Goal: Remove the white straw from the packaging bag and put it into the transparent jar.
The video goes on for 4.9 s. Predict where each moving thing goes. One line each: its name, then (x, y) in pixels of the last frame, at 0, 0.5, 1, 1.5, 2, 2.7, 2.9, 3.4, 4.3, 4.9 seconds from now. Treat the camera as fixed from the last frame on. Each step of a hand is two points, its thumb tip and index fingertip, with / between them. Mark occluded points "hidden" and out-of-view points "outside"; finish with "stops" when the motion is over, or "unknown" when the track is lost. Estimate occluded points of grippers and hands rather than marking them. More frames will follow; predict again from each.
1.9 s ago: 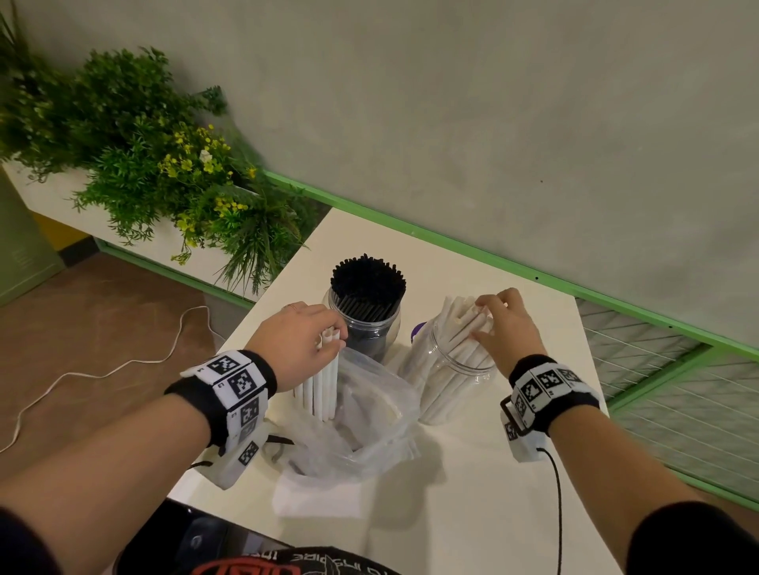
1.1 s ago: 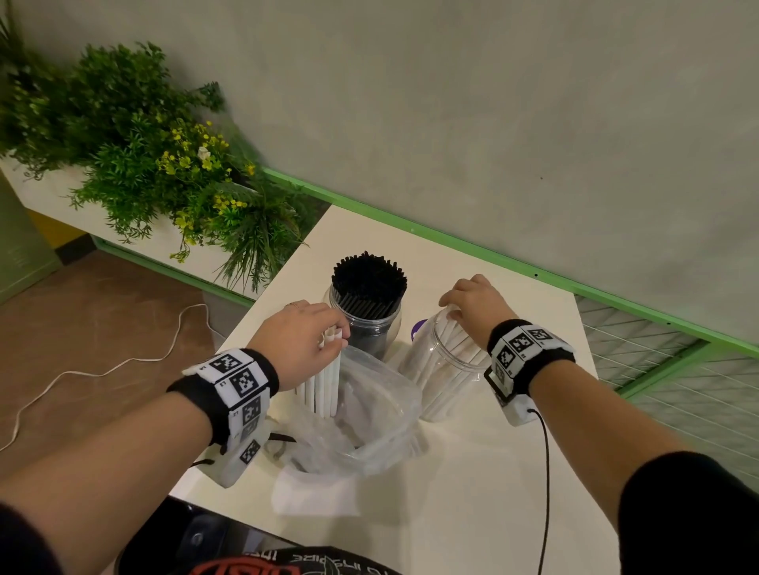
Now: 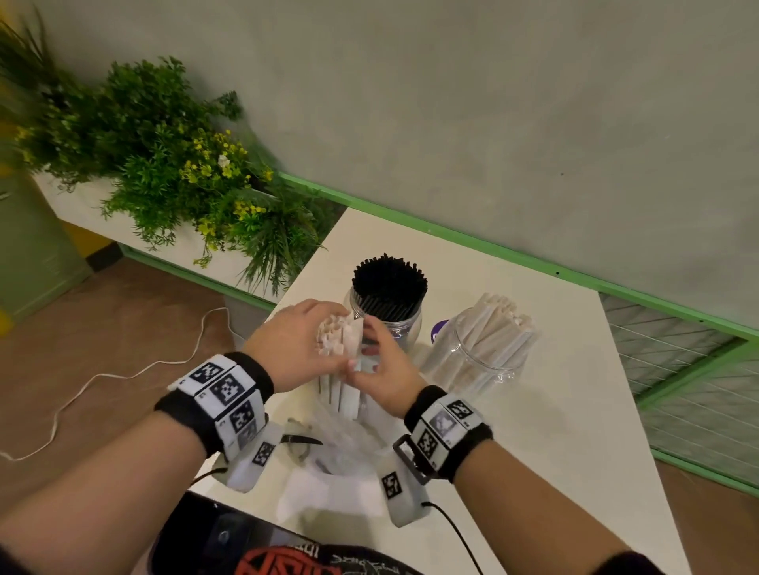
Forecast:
bundle of white wrapped straws: (340, 365) (331, 373) (335, 377) (340, 380) (346, 380) (345, 380) (345, 380) (344, 379) (350, 377) (350, 377)
small bunch of white wrapped straws: hidden (369, 371) (388, 376) (467, 332) (552, 306) (485, 325) (484, 325) (473, 341) (473, 341) hidden
left hand: (353, 361)/(349, 314) (350, 353)/(351, 333) (357, 351)/(359, 342) (359, 352)/(360, 343) (366, 352)/(369, 342) (367, 349)/(368, 340) (367, 348)/(368, 341) (364, 346)/(365, 340) (372, 345)/(374, 337) (370, 344)/(372, 336)
right hand: (331, 372)/(349, 321) (341, 357)/(351, 343) (371, 357)/(408, 309) (497, 296)/(528, 259) (604, 273)/(661, 239) (488, 305)/(495, 283) (494, 308)/(494, 288) (480, 307)/(473, 269) (496, 345)/(498, 315) (466, 326)/(479, 279)

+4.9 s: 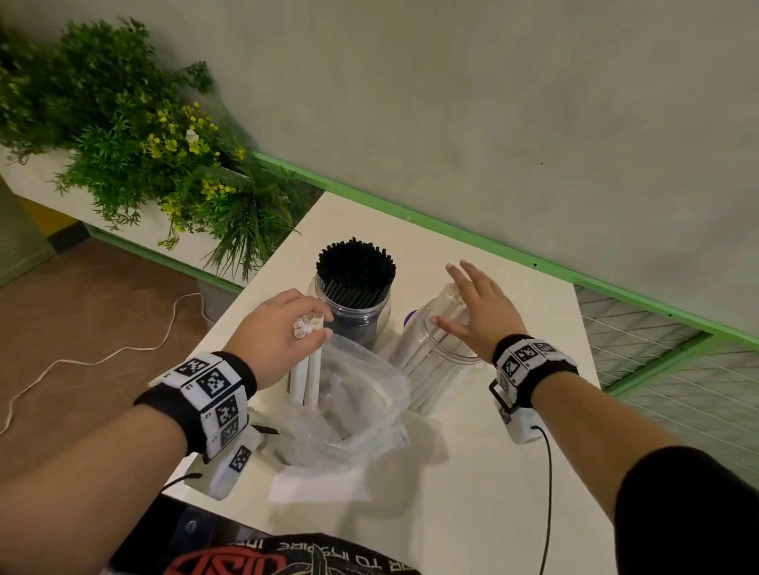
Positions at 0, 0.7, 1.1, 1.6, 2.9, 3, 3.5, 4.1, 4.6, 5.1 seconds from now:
bundle of white wrapped straws: (306, 365) (305, 364) (304, 364) (301, 370) (299, 388) (298, 391) (303, 384) (312, 390) (321, 393) (318, 392)
small bunch of white wrapped straws: hidden hidden hidden hidden (333, 382) (334, 382) (346, 385) (384, 368) (520, 307) (476, 331)
left hand: (328, 331)/(332, 323) (328, 331)/(332, 324) (326, 331)/(330, 324) (325, 334)/(330, 327) (317, 358)/(326, 323) (318, 358)/(326, 325) (323, 345)/(335, 324) (334, 347)/(343, 347) (346, 348)/(356, 350) (341, 343)/(352, 343)
right hand: (433, 314)/(449, 267) (429, 293)/(439, 269) (449, 286)/(456, 276) (432, 312)/(445, 287) (312, 373)/(323, 340) (311, 374)/(321, 342) (333, 360)/(358, 327) (401, 314)/(387, 307) (588, 259)/(594, 235) (500, 281)/(501, 277)

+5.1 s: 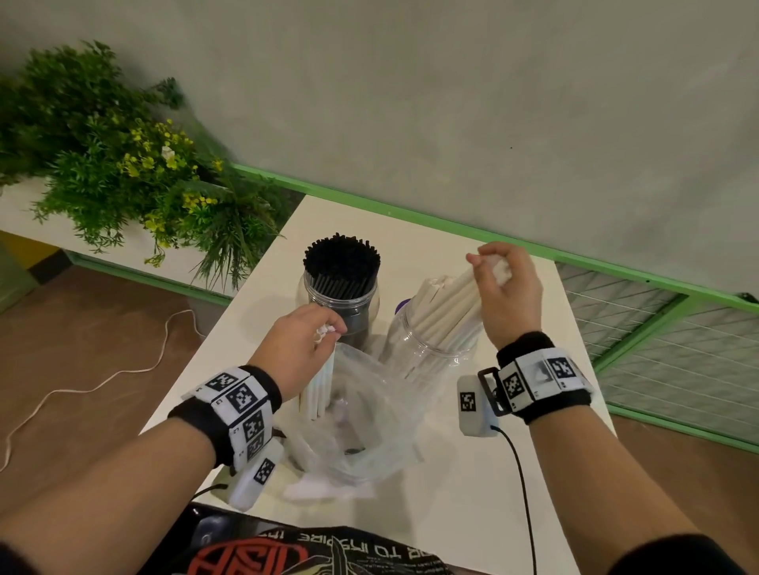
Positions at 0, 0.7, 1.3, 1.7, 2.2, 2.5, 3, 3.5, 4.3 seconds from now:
small bunch of white wrapped straws: (460, 306) (444, 322) (451, 318) hidden hidden hidden hidden hidden hidden
right hand: (478, 256)/(478, 252) (433, 313)/(495, 285) (450, 301)/(481, 276) (453, 306)/(449, 273) (415, 299)/(425, 270) (421, 293)/(433, 265) (417, 292)/(421, 268) (439, 264)/(435, 251) (429, 281)/(434, 254)

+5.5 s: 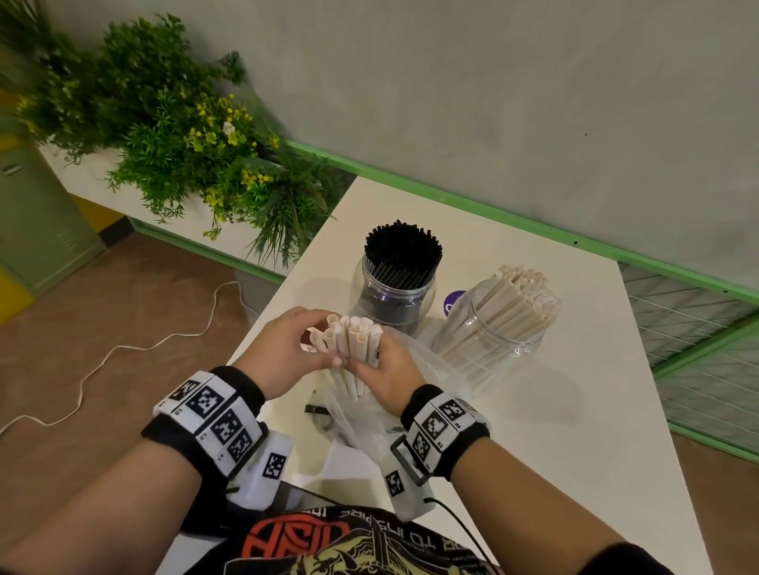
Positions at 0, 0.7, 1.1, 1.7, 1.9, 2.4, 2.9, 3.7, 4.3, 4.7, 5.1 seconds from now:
bundle of white wrapped straws: (350, 350) (395, 354) (406, 359) (594, 267) (645, 255) (602, 259) (556, 284) (543, 280) (531, 298) (523, 299) (517, 307)
left hand: (341, 361)/(348, 320) (341, 361)/(355, 342) (361, 375)/(374, 346) (484, 339)/(485, 312) (472, 314)/(475, 291) (456, 332)/(487, 310) (478, 318)/(478, 282) (545, 312)/(519, 266) (507, 314)/(519, 260) (502, 297)/(508, 264) (498, 290)/(497, 283)
right hand: (335, 359)/(340, 336) (379, 342)/(398, 314) (394, 333)/(408, 322) (579, 220)/(588, 217) (645, 207)/(665, 208) (593, 224)/(636, 221) (560, 290)/(591, 264) (500, 317)/(547, 279) (504, 321)/(545, 280) (513, 315)/(544, 277) (509, 311)/(522, 270)

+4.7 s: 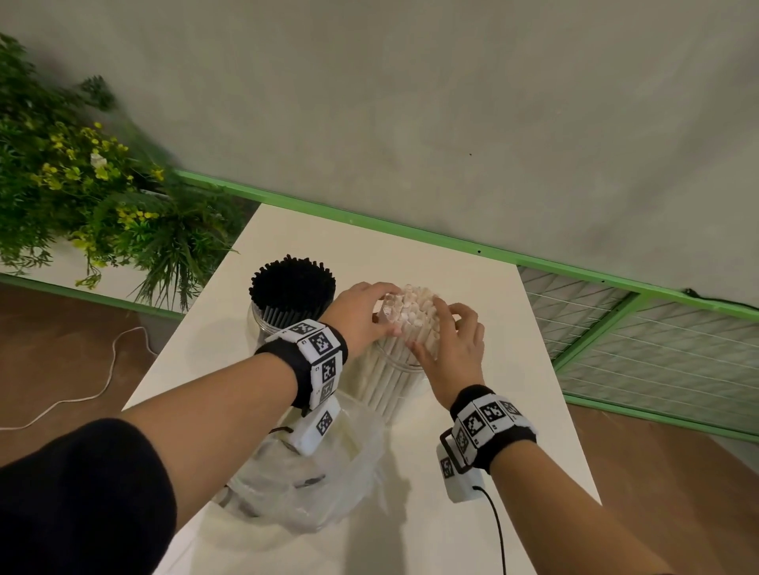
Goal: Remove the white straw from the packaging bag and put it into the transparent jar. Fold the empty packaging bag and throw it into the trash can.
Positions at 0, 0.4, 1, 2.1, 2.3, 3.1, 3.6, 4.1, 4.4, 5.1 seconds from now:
translucent plastic packaging bag: (315, 469) (315, 469) (315, 469) (288, 454) (286, 434) (318, 402) (296, 335) (282, 284) (328, 289) (296, 325)
bundle of white wrapped straws: (401, 334) (389, 353) stops
left hand: (398, 325)/(401, 289) (394, 317)/(392, 311) (376, 318)/(381, 316) (225, 392)/(229, 407) (171, 371)/(174, 374) (343, 374)/(337, 287) (224, 235)/(235, 252) (145, 225)/(169, 244) (168, 255)/(212, 253) (209, 344)/(218, 355)
right hand: (413, 339)/(437, 298) (405, 338)/(414, 295) (398, 326)/(392, 295) (350, 450)/(365, 433) (418, 428)/(408, 425) (352, 327)/(357, 332) (416, 326)/(418, 329) (398, 376)/(415, 308) (341, 383)/(359, 336) (351, 395)/(365, 362)

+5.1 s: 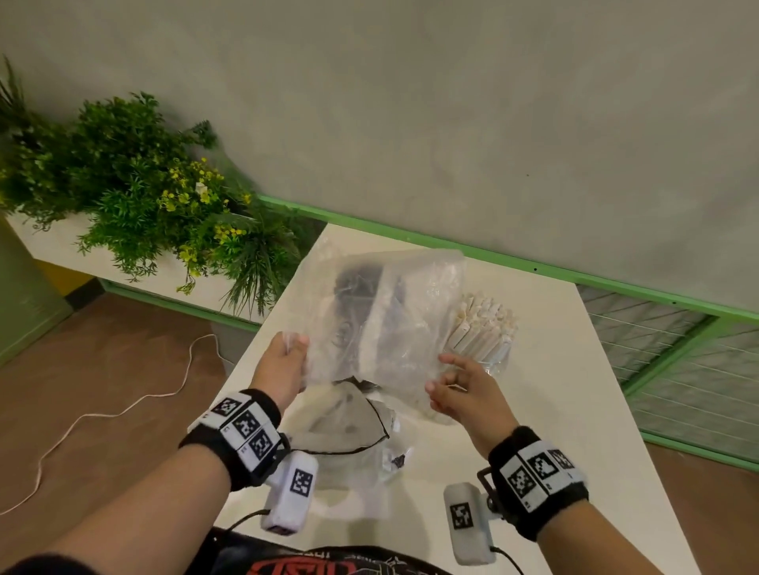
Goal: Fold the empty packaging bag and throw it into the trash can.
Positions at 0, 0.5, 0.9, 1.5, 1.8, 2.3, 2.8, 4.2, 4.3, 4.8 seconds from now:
translucent plastic packaging bag: (377, 320) (361, 333) (351, 332) (356, 337) (356, 343) (352, 350) (361, 334) (410, 356) (412, 351) (387, 350)
left hand: (302, 334)/(306, 345) (263, 359)/(269, 375) (256, 362)/(263, 369) (257, 371)/(260, 387) (266, 403)/(268, 408) (266, 383)/(269, 334) (275, 366)/(275, 346) (352, 328)/(356, 296) (405, 377)/(401, 317) (379, 363)/(359, 343)
right hand: (424, 385)/(436, 358) (428, 408)/(442, 357) (447, 394)/(442, 380) (442, 406)/(450, 405) (418, 354)/(428, 346) (421, 352)/(420, 287) (443, 351)/(436, 314) (396, 366)/(433, 332) (396, 365)/(419, 342) (391, 379)/(404, 342)

